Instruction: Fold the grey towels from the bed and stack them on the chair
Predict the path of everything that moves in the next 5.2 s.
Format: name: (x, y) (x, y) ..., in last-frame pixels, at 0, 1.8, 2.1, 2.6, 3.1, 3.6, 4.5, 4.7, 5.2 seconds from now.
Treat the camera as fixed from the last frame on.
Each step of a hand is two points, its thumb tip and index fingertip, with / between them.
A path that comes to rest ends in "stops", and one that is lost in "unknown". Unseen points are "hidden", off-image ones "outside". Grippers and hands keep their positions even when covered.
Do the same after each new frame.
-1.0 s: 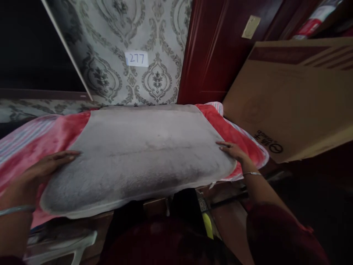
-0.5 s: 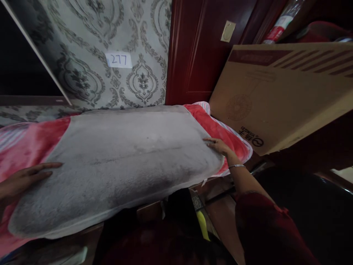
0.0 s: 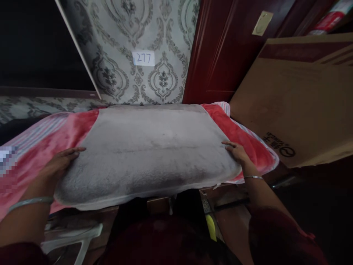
light grey towel with woven band: (154, 152) (167, 152) (165, 152) (163, 153) (162, 152) (161, 152) (155, 151) stops
right hand: (224, 147)/(222, 143) (158, 156)/(155, 152) (156, 157)/(155, 150) (152, 153)/(151, 152) (153, 152)/(152, 154) (153, 152)/(152, 153) (202, 148)/(199, 145) (204, 147)/(201, 146) (197, 147)/(195, 144)

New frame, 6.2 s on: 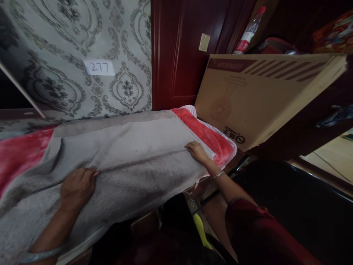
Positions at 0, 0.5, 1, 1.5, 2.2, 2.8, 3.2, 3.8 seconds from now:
light grey towel with woven band: (126, 166) (132, 167) (146, 168) (145, 169) (146, 169) (134, 173) (135, 184) (120, 161)
left hand: (98, 171)/(96, 175) (100, 173)/(97, 177) (70, 187)/(72, 187) (2, 188)/outside (29, 213)/(37, 206) outside outside outside
right hand: (188, 149)/(184, 148) (195, 145)/(193, 145) (193, 151)/(192, 151) (193, 151)/(193, 151) (192, 152)/(191, 153) (201, 148)/(200, 149) unknown

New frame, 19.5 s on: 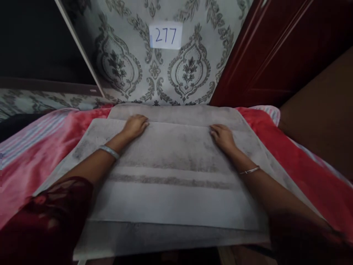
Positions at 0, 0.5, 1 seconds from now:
left hand: (145, 124)/(146, 122) (155, 122)/(154, 124) (164, 123)/(163, 125)
right hand: (212, 133)/(208, 129) (203, 127)/(203, 129) (192, 126)/(193, 127)

